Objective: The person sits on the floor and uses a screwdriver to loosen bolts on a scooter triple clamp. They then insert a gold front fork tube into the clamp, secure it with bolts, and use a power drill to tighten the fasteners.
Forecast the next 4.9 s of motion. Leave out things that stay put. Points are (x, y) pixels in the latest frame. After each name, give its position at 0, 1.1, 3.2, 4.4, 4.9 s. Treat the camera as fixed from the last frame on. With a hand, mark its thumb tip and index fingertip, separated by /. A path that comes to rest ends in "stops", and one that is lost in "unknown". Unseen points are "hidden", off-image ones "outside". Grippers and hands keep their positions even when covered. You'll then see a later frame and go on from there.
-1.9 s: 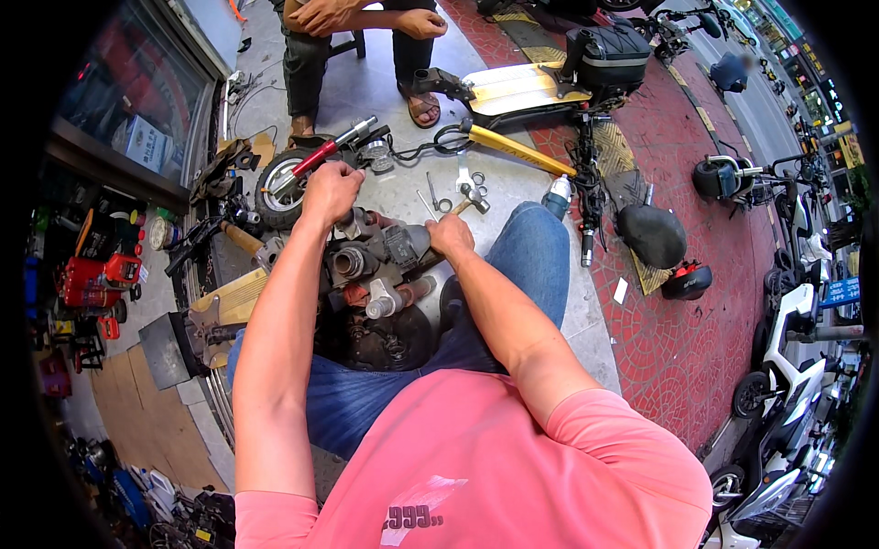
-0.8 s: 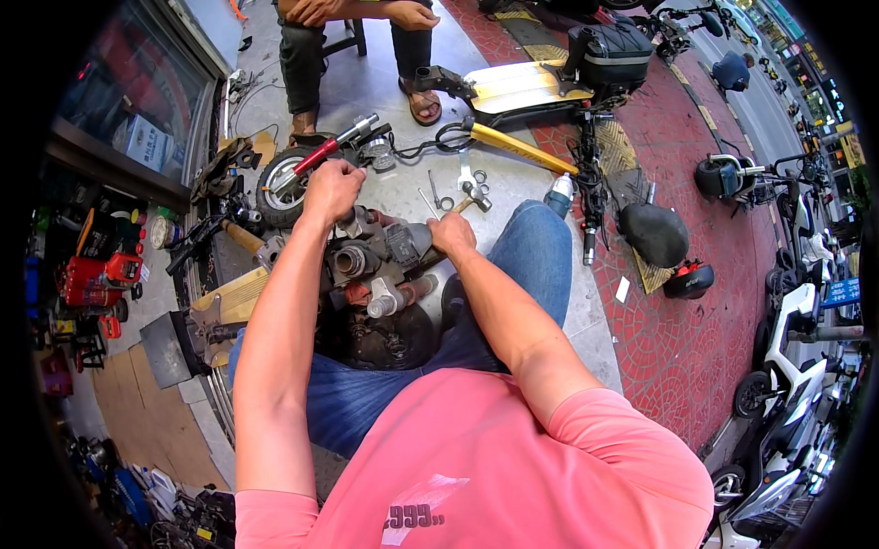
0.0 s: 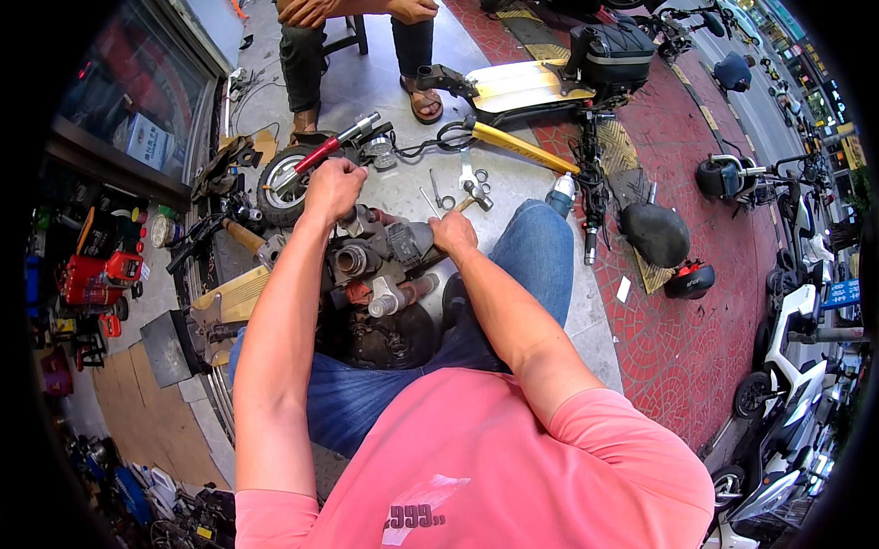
left hand: (365, 170)/(357, 178) (366, 170)/(358, 178) (366, 170)/(358, 177) (363, 171)/(356, 181) (347, 172)/(344, 183)

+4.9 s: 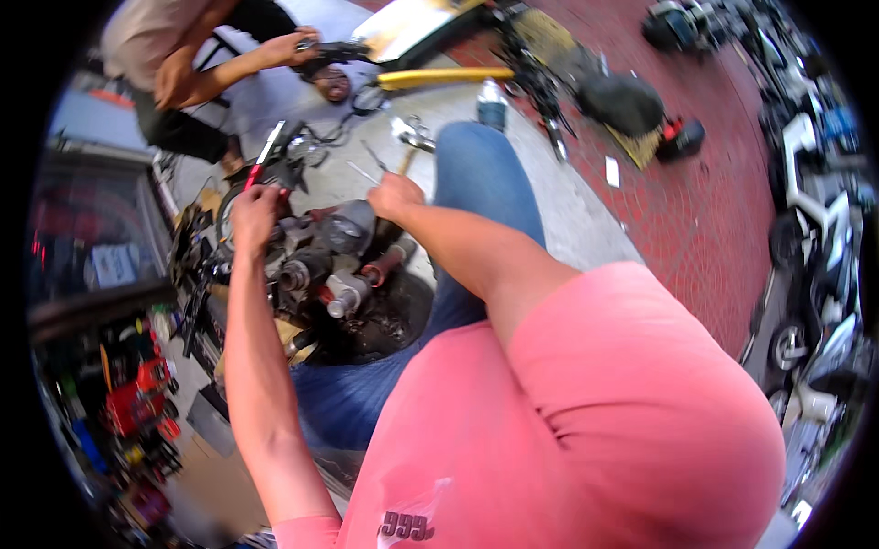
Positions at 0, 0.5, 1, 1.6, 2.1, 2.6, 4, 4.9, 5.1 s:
gold scooter steering stem with handlebar and folding bracket: (220, 288) (220, 288) (220, 288) (220, 288) (220, 288) (220, 288) (220, 288) (253, 269) (247, 266)
orange T-handle hex key: hidden hidden (208, 185) (350, 179) (477, 134) hidden hidden hidden hidden
left hand: (275, 185)/(279, 196) (284, 183)/(286, 166) (277, 176)/(279, 184) (292, 114)/(281, 116) (323, 96)/(278, 62) (278, 275)/(269, 262) (179, 291)/(193, 284) (232, 261)/(242, 262) (226, 255)/(236, 256)
right hand: (377, 193)/(386, 193) (202, 223)/(204, 217) (224, 202)/(244, 183) (336, 97)/(313, 128) (530, 21)/(461, 49) (549, 237)/(555, 252) (397, 174)/(400, 167) (449, 201)/(433, 185) (439, 209)/(422, 189)

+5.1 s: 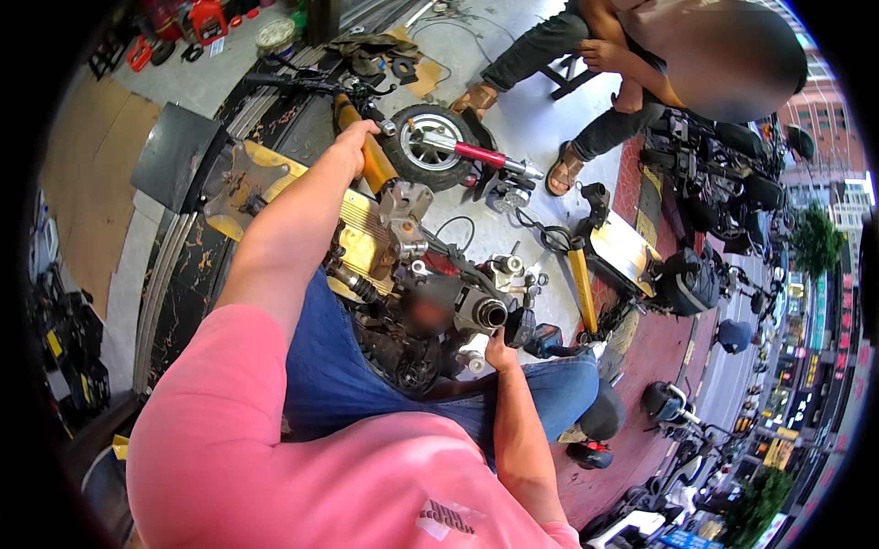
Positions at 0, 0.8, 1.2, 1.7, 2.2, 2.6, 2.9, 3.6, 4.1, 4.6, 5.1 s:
gold scooter steering stem with handlebar and folding bracket: (368, 154) (341, 107) (318, 137) (310, 161) (323, 176) (341, 191) (339, 191) (330, 205) stops
left hand: (382, 128)/(377, 136) (323, 22)/(327, 42) (267, 63)/(280, 81) (234, 112)/(261, 117) (236, 130)/(278, 132) (260, 145)/(295, 149) (263, 151)/(292, 151) (262, 168)/(288, 166) (270, 174)/(292, 172) (274, 177)/(293, 174) (285, 164)/(297, 174)
right hand: (487, 331)/(500, 311) (462, 321)/(499, 293) (524, 328)/(544, 311) (519, 319)/(539, 287) (493, 321)/(496, 300) (507, 318)/(510, 302) (503, 312)/(506, 295) (606, 314)/(608, 299) (514, 297)/(520, 285) (504, 301)/(520, 268) (505, 296)/(522, 265)

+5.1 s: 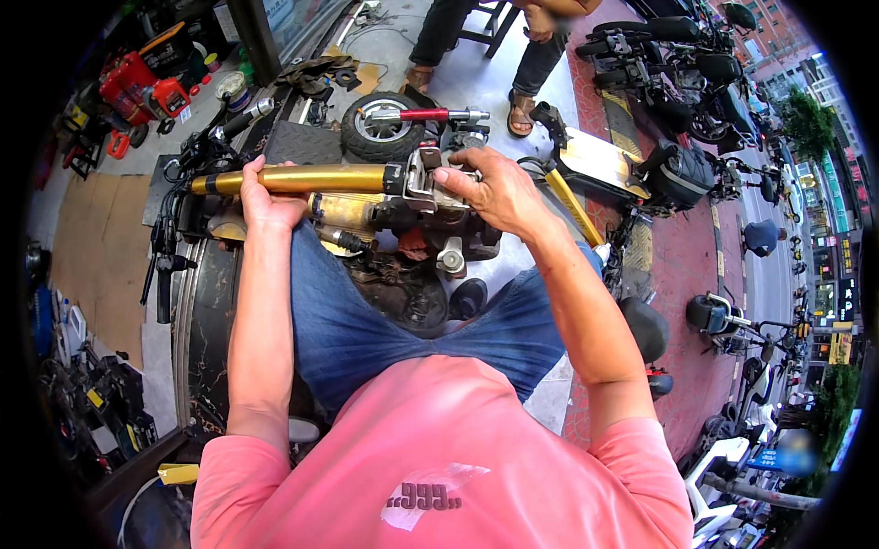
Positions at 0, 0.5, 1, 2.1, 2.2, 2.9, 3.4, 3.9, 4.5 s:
gold scooter steering stem with handlebar and folding bracket: (305, 178) (308, 179) (303, 173) (300, 166) (297, 172) (294, 168) (289, 172) (295, 174) (285, 175)
dark metal headset ring: hidden hidden hidden hidden hidden hidden hidden (245, 320) (228, 229)
left hand: (261, 153)/(273, 163) (265, 153)/(279, 162) (254, 146)/(279, 153) (261, 149)/(287, 145) (257, 152)/(284, 152) (274, 141)/(285, 148) (219, 262)/(222, 257) (255, 321)/(238, 319) (201, 235)/(239, 212)
right hand: (441, 177)/(460, 162) (452, 109)/(454, 92) (448, 214)/(455, 169) (444, 183)/(447, 136) (438, 186)/(441, 140) (426, 174)/(428, 138) (429, 179)/(429, 143) (432, 180)/(434, 146) (424, 183)/(424, 147)

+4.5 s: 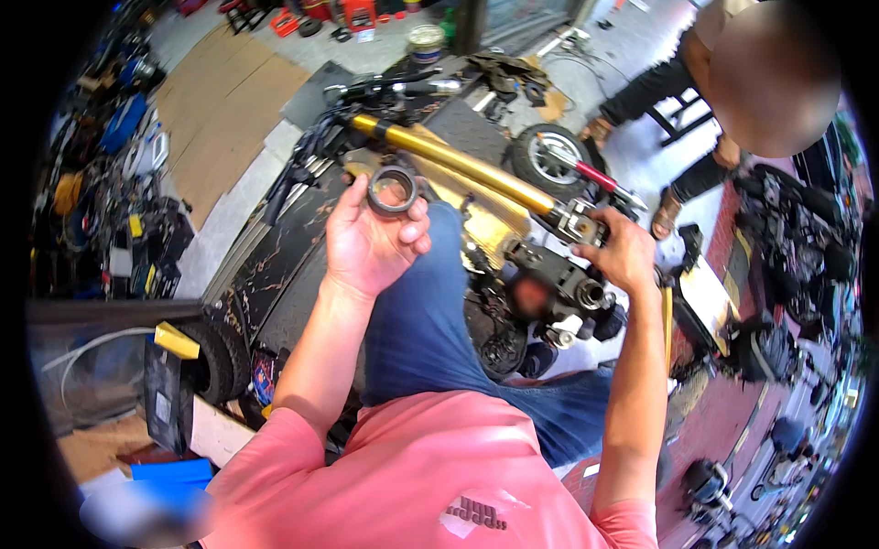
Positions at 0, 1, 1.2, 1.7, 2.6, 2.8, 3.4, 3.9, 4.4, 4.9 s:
gold scooter steering stem with handlebar and folding bracket: (457, 161) (478, 170) (478, 171) (480, 171) (484, 117) (486, 127) (491, 145) (502, 155) (478, 164) (481, 177)
dark metal headset ring: (393, 191) (596, 293) (594, 293) (595, 294) (595, 294) (595, 294) (595, 294) (595, 294) hidden hidden
left hand: (356, 174)/(412, 180) (591, 309)/(591, 269) (588, 309)/(591, 275) (484, 175)/(483, 193) (414, 72)/(429, 81) (404, 65)/(423, 71) (417, 74)/(428, 82) (428, 79)/(440, 89) (419, 95)/(432, 110) (416, 107)/(424, 119)
right hand: (579, 251)/(596, 218) (579, 249)/(591, 217) (578, 249)/(592, 218) (575, 249)/(591, 219) (617, 209)/(628, 186) (625, 241)/(645, 208) (618, 285)/(643, 252) (620, 294)/(645, 261) (611, 317)/(642, 277) (608, 312)/(635, 277)

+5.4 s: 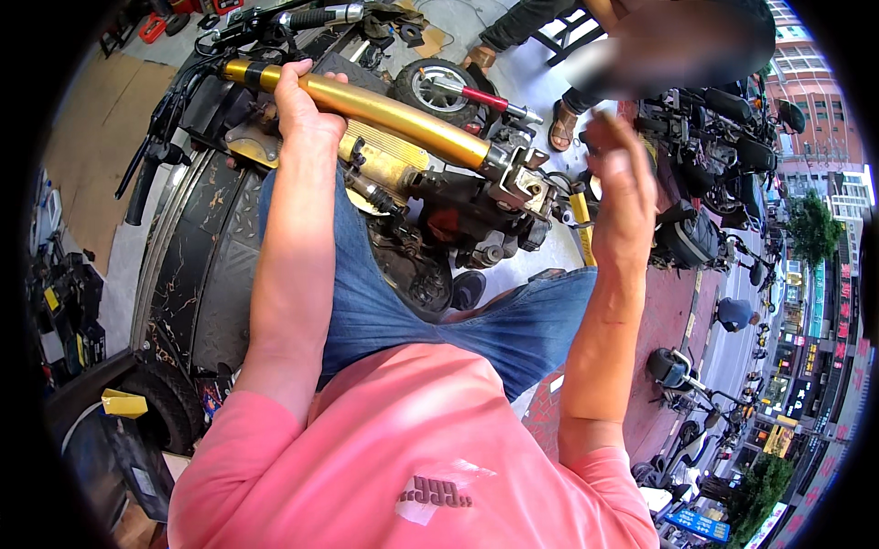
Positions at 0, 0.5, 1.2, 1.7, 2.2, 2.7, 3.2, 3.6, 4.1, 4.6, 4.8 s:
gold scooter steering stem with handlebar and folding bracket: (374, 110) (379, 110) (357, 115) (342, 102) (343, 109) (352, 112) (329, 106) (287, 84) (269, 100) (304, 117) (324, 128)
L-shaped metal wrench: hidden hidden hidden hidden hidden hidden hidden (478, 344) (475, 348) (528, 328) (556, 317)
left hand: (306, 59)/(311, 72) (303, 60)/(307, 69) (299, 68)/(307, 80) (268, 54)/(297, 65) (283, 63)/(301, 74) (295, 65)/(311, 76) (285, 66)/(297, 74) (278, 64)/(292, 69) (278, 78)/(288, 80) (292, 90)/(298, 95) (311, 94)/(315, 98)
right hand: (601, 160)/(595, 118) (575, 127)/(536, 87) (568, 125)/(517, 103) (610, 148)/(590, 85) (606, 144)/(626, 60) (601, 143)/(601, 104) (636, 339)/(637, 332) (482, 382)/(478, 386) (470, 365)/(463, 375) (476, 365)/(479, 367) (479, 363)/(478, 361)

